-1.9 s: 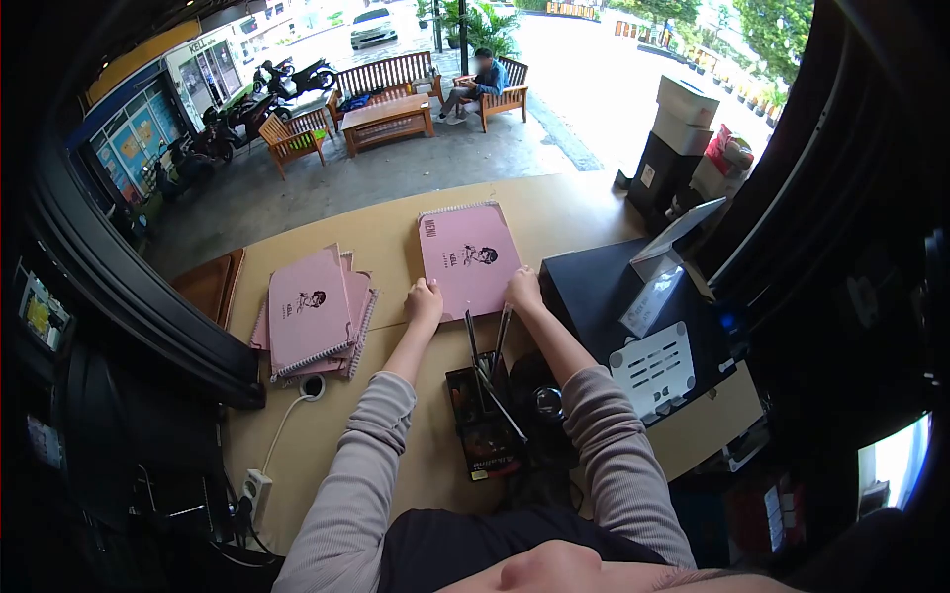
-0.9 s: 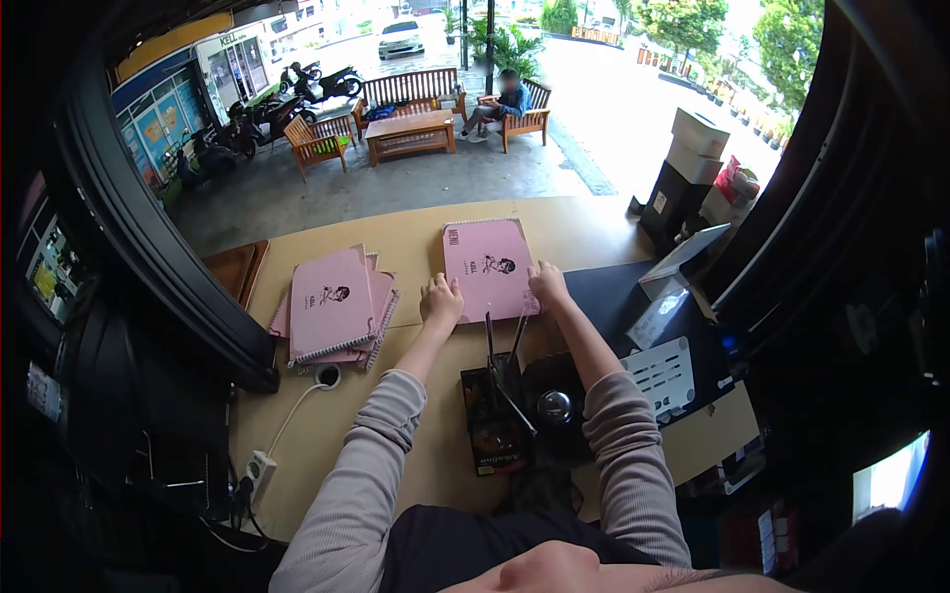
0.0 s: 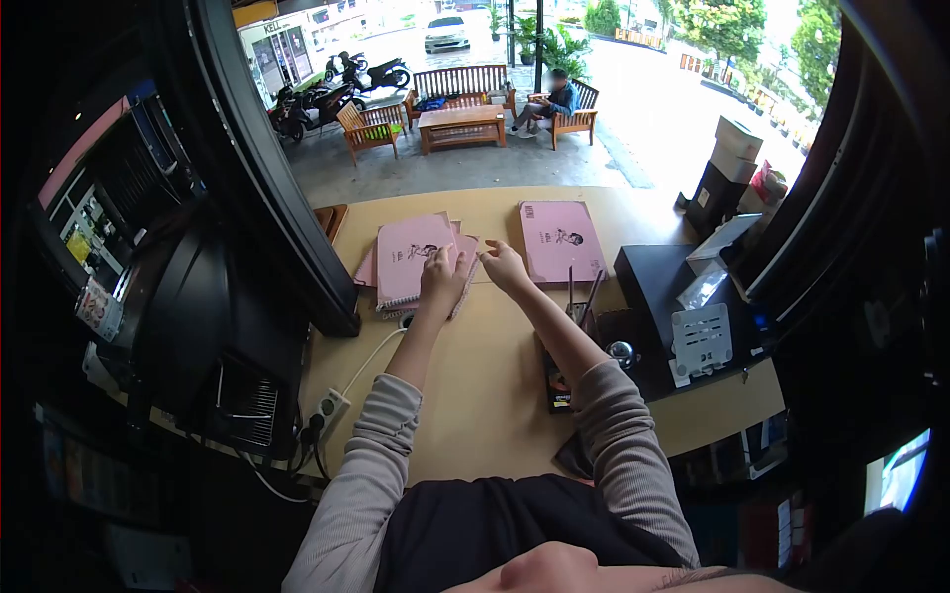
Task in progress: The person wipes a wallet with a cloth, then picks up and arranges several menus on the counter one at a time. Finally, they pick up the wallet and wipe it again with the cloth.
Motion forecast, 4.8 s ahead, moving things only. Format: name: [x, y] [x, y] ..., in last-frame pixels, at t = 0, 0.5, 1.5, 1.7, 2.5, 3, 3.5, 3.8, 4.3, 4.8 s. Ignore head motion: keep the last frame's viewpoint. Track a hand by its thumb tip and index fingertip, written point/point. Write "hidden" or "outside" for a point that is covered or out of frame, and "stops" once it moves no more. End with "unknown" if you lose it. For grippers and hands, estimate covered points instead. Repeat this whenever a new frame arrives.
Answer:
pink spiral-bound menu: [411, 258] [420, 258] [421, 260] [421, 260] [428, 274] [433, 282] [442, 277] [455, 264] [494, 221] [544, 206]
left hand: [462, 250]/[449, 242] [411, 270]/[401, 265] [384, 274]/[374, 275] [385, 275]/[375, 279] [392, 289]/[383, 297] [387, 295]/[386, 304] [392, 293]/[392, 300] unknown
right hand: [483, 251]/[490, 239] [461, 269]/[466, 260] [444, 274]/[458, 261] [444, 276]/[459, 264] [454, 276]/[473, 280] [461, 284]/[476, 297] [484, 281]/[489, 295] [501, 273]/[507, 288] [550, 230]/[557, 246] [604, 214]/[608, 234]

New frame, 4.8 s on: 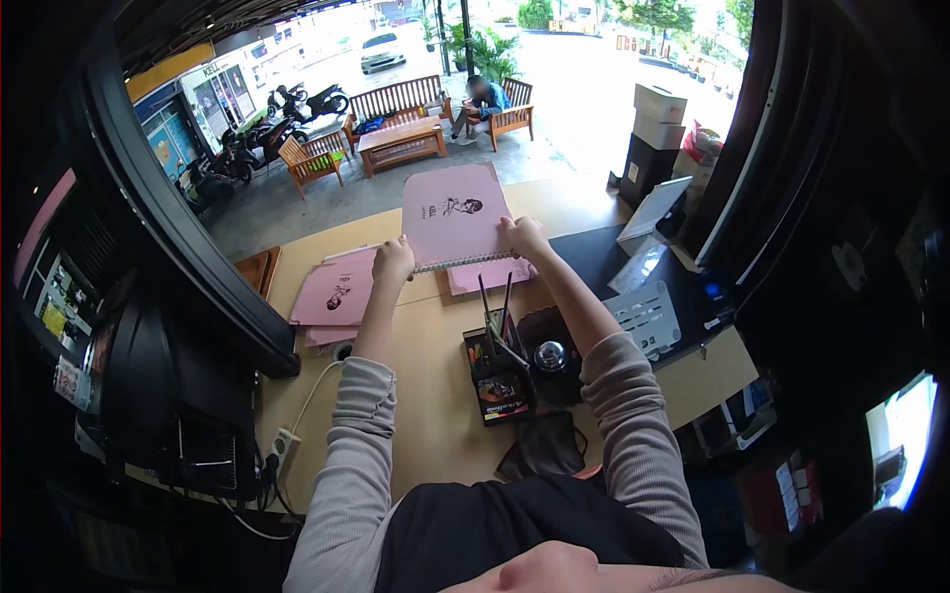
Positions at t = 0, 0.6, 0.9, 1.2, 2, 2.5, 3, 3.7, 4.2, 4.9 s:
pink spiral-bound menu: [456, 215] [478, 228] [479, 235] [480, 237] [479, 247] stops
left hand: [402, 230]/[404, 248] [435, 241]/[434, 252] [439, 246]/[435, 256] [440, 249]/[439, 259] [448, 262]/[442, 270] [448, 263]/[445, 270] [446, 264]/[445, 276] [439, 259]/[435, 270] [406, 239]/[405, 247] [313, 297]/[314, 306]
right hand: [503, 213]/[513, 233] [519, 227]/[526, 242] [519, 234]/[528, 246] [519, 236]/[528, 246] [514, 248]/[526, 252] [513, 251]/[524, 258] [516, 248]/[522, 258] [520, 236]/[527, 242] [485, 198]/[485, 195] [376, 274]/[383, 268]

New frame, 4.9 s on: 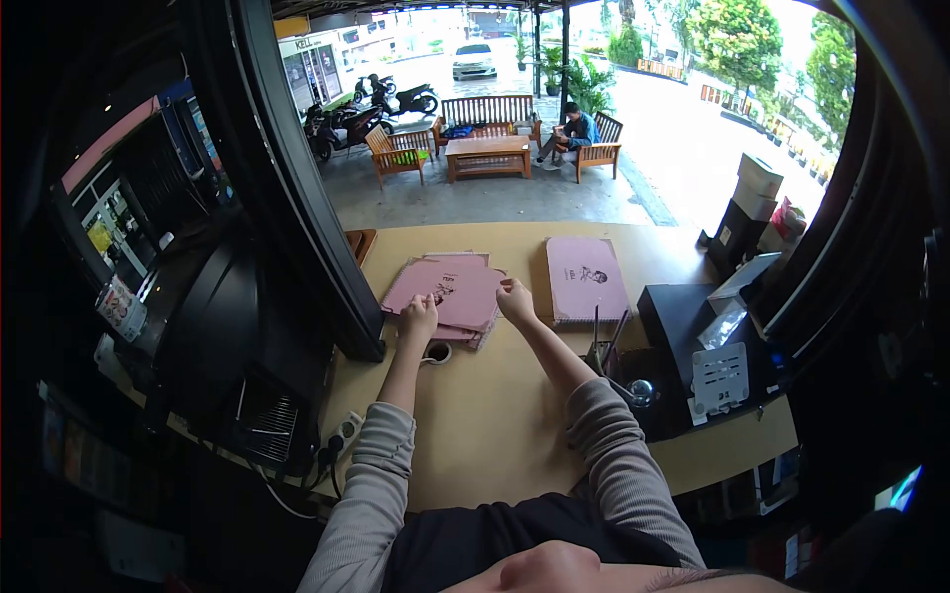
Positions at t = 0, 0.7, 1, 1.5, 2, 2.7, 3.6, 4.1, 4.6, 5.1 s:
pink spiral-bound menu: [447, 291] [439, 293] [440, 295] [441, 307] [454, 314] [468, 326] [505, 281] [555, 240] [594, 243] [591, 267]
left hand: [429, 290]/[425, 299] [432, 306]/[421, 300] [434, 313]/[422, 300] [425, 321]/[410, 310] [432, 330]/[414, 319] [434, 346]/[437, 354] [461, 295]/[460, 305] [513, 250]/[507, 263] [555, 249]/[551, 263] [555, 269]/[552, 280]
right hand: [500, 283]/[504, 279] [488, 277]/[492, 261] [486, 276]/[493, 260] [492, 285]/[505, 284] [506, 303]/[514, 316] [518, 333]/[524, 345] [561, 296]/[561, 313] [611, 254]/[609, 273] [644, 261]/[638, 277] [634, 278]/[633, 296]

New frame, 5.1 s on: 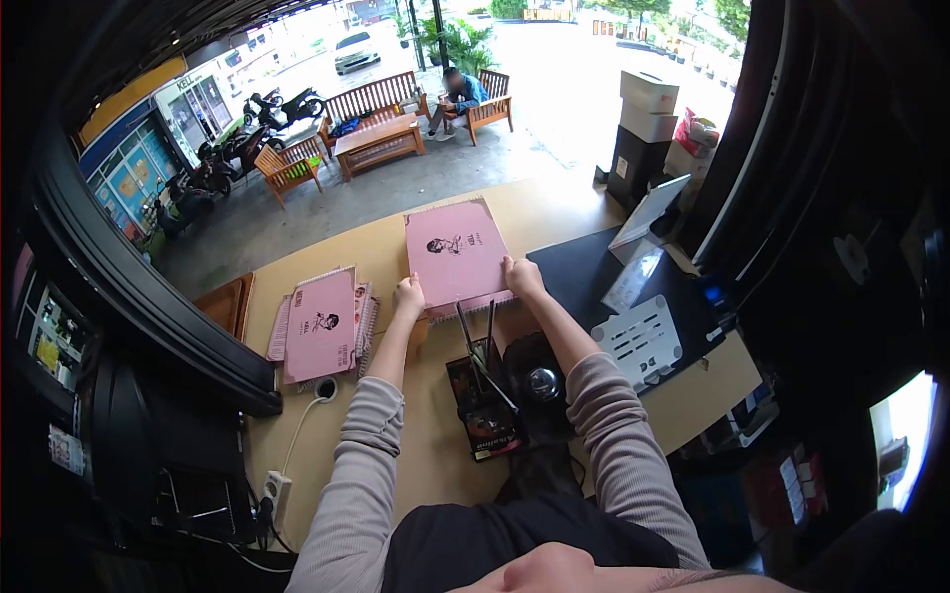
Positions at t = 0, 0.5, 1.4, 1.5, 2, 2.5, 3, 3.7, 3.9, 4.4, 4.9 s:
left hand: [413, 268]/[417, 280] [425, 285]/[423, 299] [429, 286]/[421, 296] [429, 286]/[421, 298] [428, 287]/[420, 296] [420, 289]/[415, 301] [381, 284]/[378, 285] [295, 343]/[301, 343] [281, 352]/[285, 352] [286, 355]/[285, 354] [280, 355]/[284, 360]
right hand: [506, 252]/[512, 271] [505, 265]/[515, 278] [508, 268]/[513, 279] [508, 268]/[512, 278] [509, 273]/[511, 279] [505, 272]/[512, 282] [485, 225]/[493, 223] [364, 316]/[359, 322] [350, 326]/[348, 331] [339, 331]/[349, 318] [341, 320]/[347, 323]

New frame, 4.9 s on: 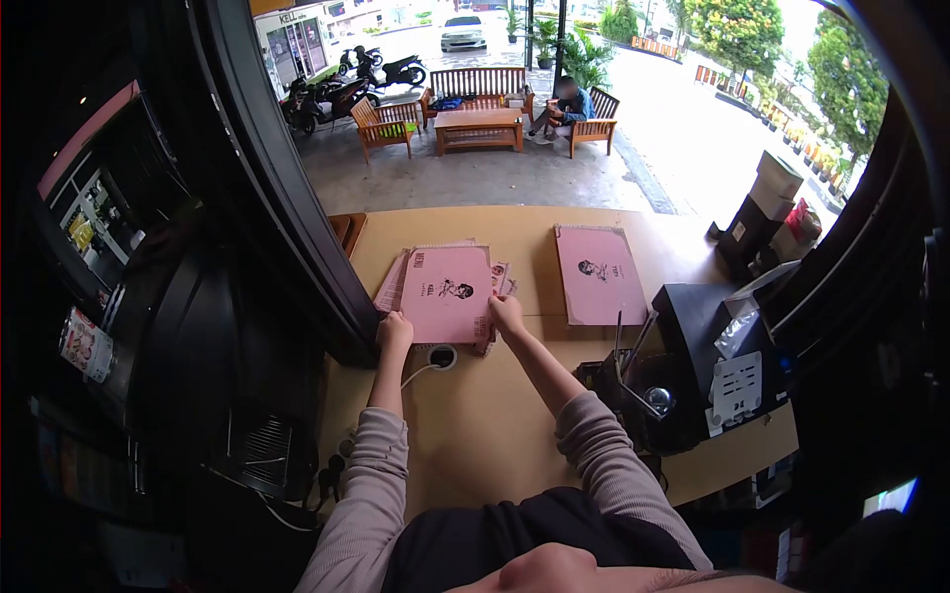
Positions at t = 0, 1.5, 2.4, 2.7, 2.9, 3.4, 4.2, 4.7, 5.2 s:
pink spiral-bound menu: [448, 294] [482, 306] [544, 259] [579, 250] [598, 244] [601, 255] [602, 278] stops
left hand: [398, 308]/[397, 314] [431, 323]/[427, 330] [495, 277]/[487, 286] [534, 264]/[525, 273] [555, 254]/[546, 263] [565, 260]/[556, 269] [568, 287]/[562, 296] stops
right hand: [491, 293]/[491, 297] [527, 316]/[533, 327] [604, 270]/[606, 280] [635, 262]/[637, 273] [651, 254]/[651, 269] [646, 265]/[647, 278] [645, 285]/[647, 297] stops

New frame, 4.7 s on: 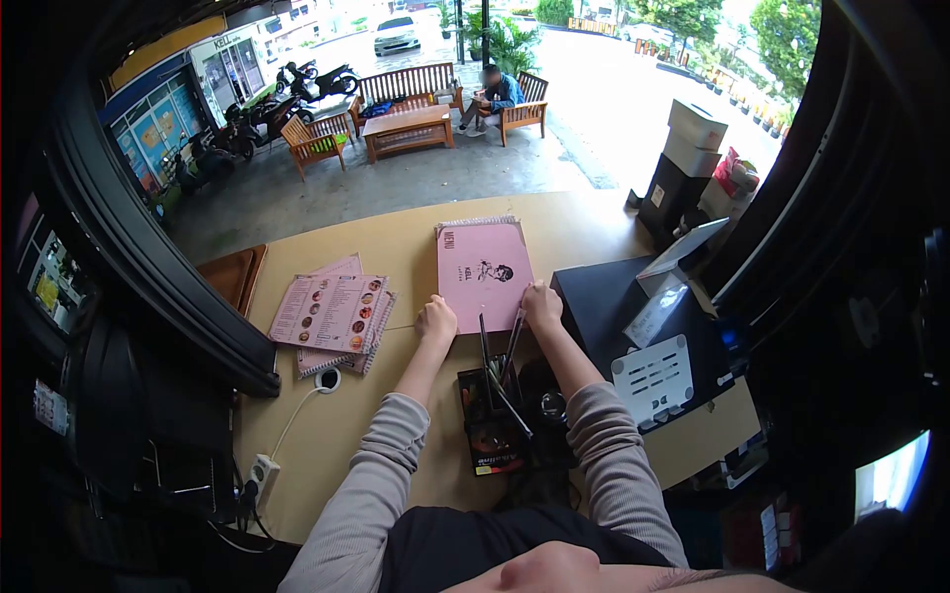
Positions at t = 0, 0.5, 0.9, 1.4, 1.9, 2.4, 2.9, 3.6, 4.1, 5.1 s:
pink spiral-bound menu: [485, 276] [485, 275] [484, 275] [483, 274] [484, 271] [482, 271] [465, 275] stops
left hand: [442, 295]/[437, 302] [443, 300]/[437, 298] [445, 301]/[439, 304] [443, 296]/[439, 299] [444, 295]/[443, 300] [435, 291]/[432, 292] [348, 277]/[350, 304] [305, 334]/[289, 330] [322, 347]/[303, 335] [320, 344]/[291, 332]
right hand: [531, 280]/[536, 289] [527, 280]/[532, 290] [523, 277]/[532, 286] [522, 277]/[530, 280] [524, 273]/[531, 282] [530, 268]/[535, 277] [442, 231]/[454, 249] [352, 307]/[366, 293] [361, 297]/[370, 265] [370, 290]/[387, 282]

